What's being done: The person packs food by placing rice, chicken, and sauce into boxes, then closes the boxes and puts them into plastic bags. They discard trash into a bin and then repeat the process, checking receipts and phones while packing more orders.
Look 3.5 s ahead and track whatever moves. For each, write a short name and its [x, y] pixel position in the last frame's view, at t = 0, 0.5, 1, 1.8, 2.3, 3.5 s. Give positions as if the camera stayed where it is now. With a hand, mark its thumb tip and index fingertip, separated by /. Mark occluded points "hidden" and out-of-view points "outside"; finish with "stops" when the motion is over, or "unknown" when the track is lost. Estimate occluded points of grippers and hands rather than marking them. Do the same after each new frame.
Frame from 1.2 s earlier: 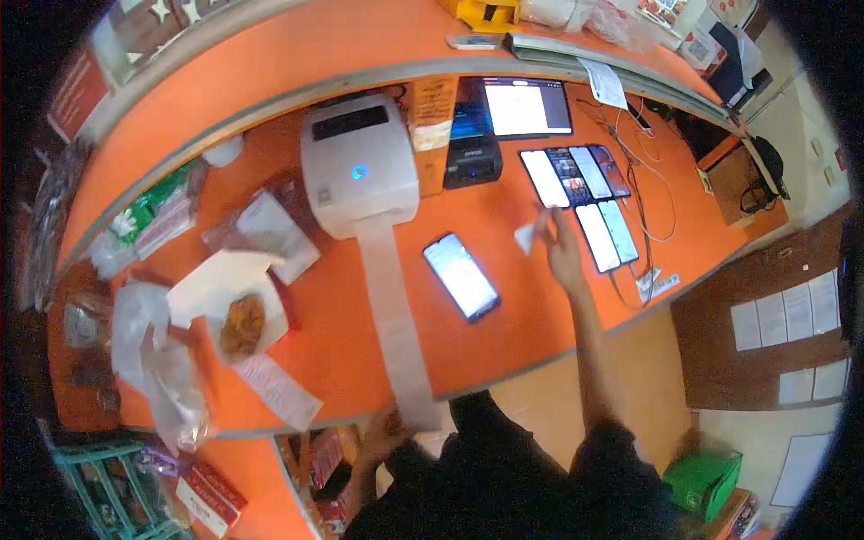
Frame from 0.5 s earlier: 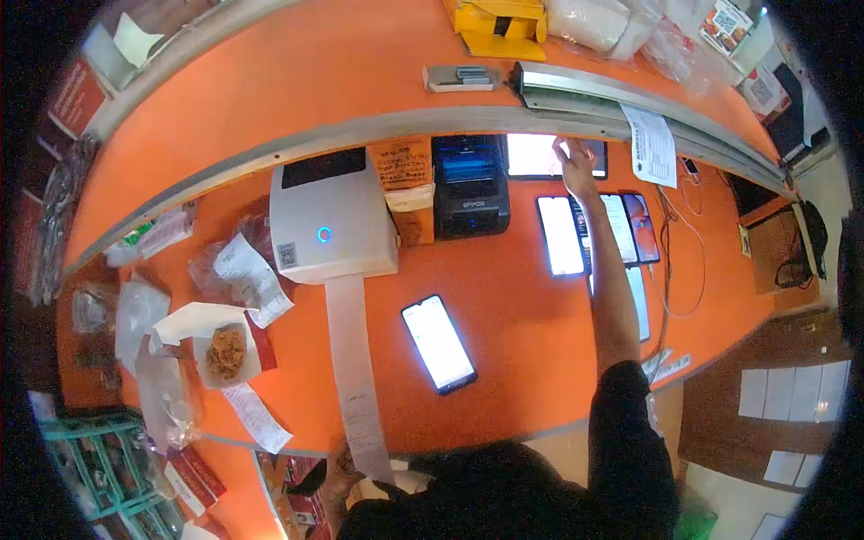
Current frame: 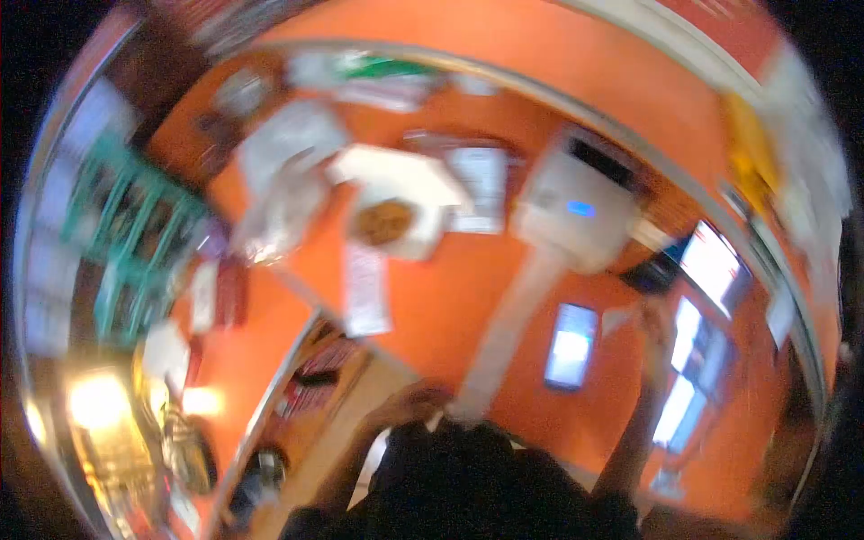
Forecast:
small white tissue: [617, 320] [206, 322] hidden hidden hidden [350, 335]
closed red and white food box: [215, 294] [215, 294] [205, 300] [200, 349] [221, 396] [199, 395]
black smartphone with lit screen: [571, 346] [571, 346] [571, 346] [571, 346] [571, 346] [598, 352]
left hand: [429, 415]/[445, 395] [279, 417]/[279, 404] [202, 320]/[175, 316] [205, 352]/[179, 339] [239, 390]/[216, 380] [355, 338]/[356, 322]
right hand: [646, 309]/[639, 308] [206, 323]/[206, 310] [188, 300]/[185, 275] [352, 395]/[354, 390] [573, 391]/[569, 387] [575, 368]/[612, 360]

